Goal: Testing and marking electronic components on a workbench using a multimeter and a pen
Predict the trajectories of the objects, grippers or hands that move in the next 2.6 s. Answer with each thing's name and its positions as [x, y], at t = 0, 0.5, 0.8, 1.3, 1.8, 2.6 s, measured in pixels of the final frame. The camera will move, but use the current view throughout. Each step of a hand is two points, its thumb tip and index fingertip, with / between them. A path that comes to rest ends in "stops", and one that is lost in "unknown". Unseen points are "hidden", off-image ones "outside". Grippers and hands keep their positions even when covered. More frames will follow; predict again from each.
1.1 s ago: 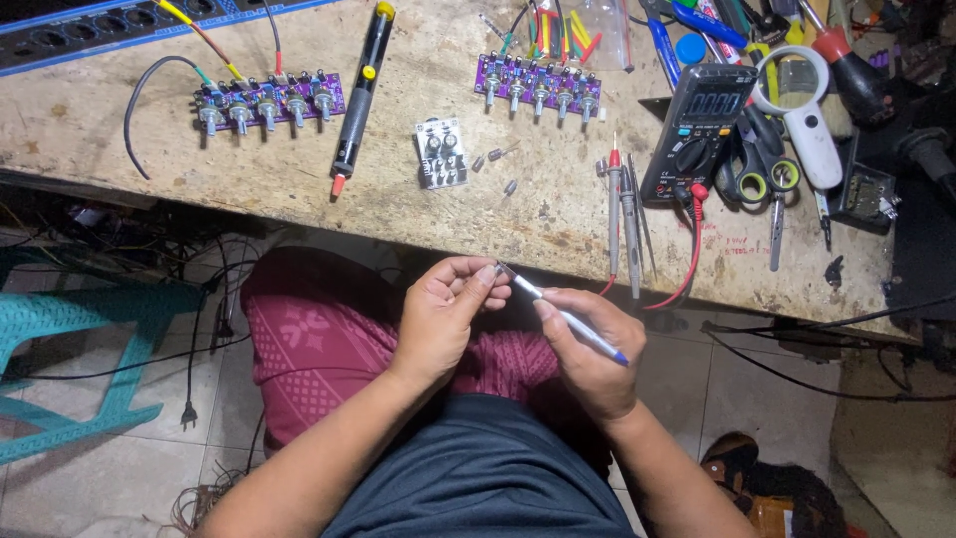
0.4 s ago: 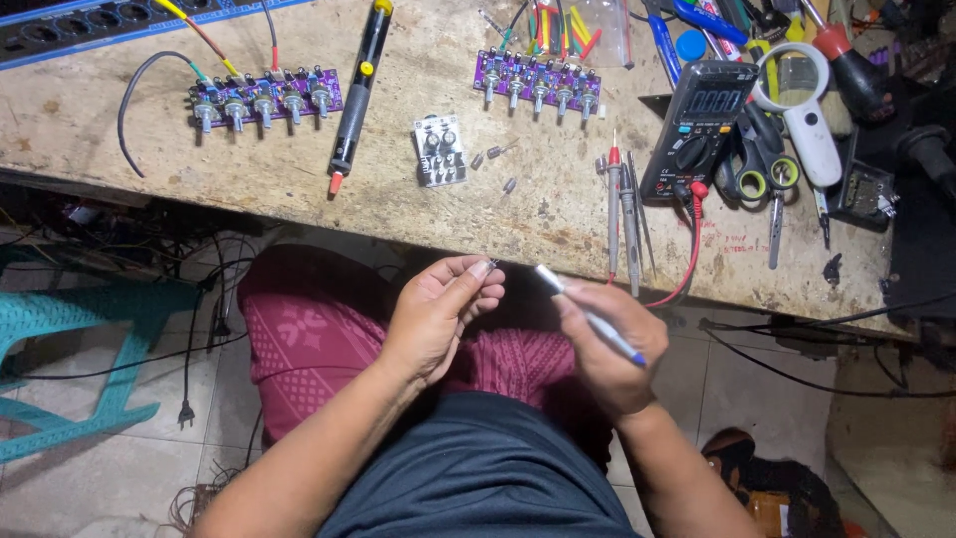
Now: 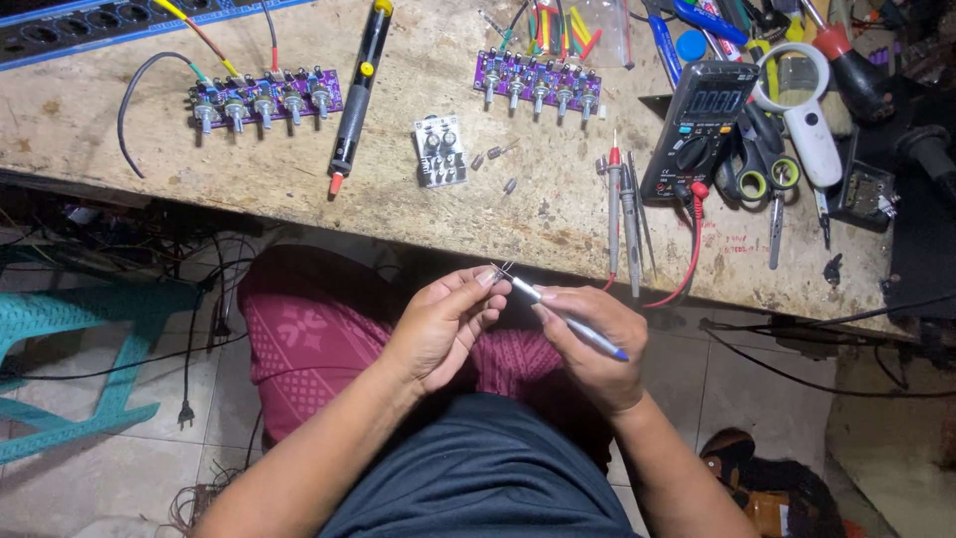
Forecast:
silver pen-like tool with blue end: [568, 317] [593, 304] [574, 315] [568, 319] [567, 307] [759, 268]
left hand: [490, 275]/[496, 273] [489, 275]/[495, 276] [494, 273]/[496, 273] [494, 278]/[465, 266] [499, 279]/[461, 268] [500, 264]/[500, 260]
right hand: [534, 309]/[540, 301] [565, 294]/[572, 287] [542, 311]/[548, 303] [533, 311]/[540, 306] [534, 300]/[541, 292] [744, 254]/[750, 242]

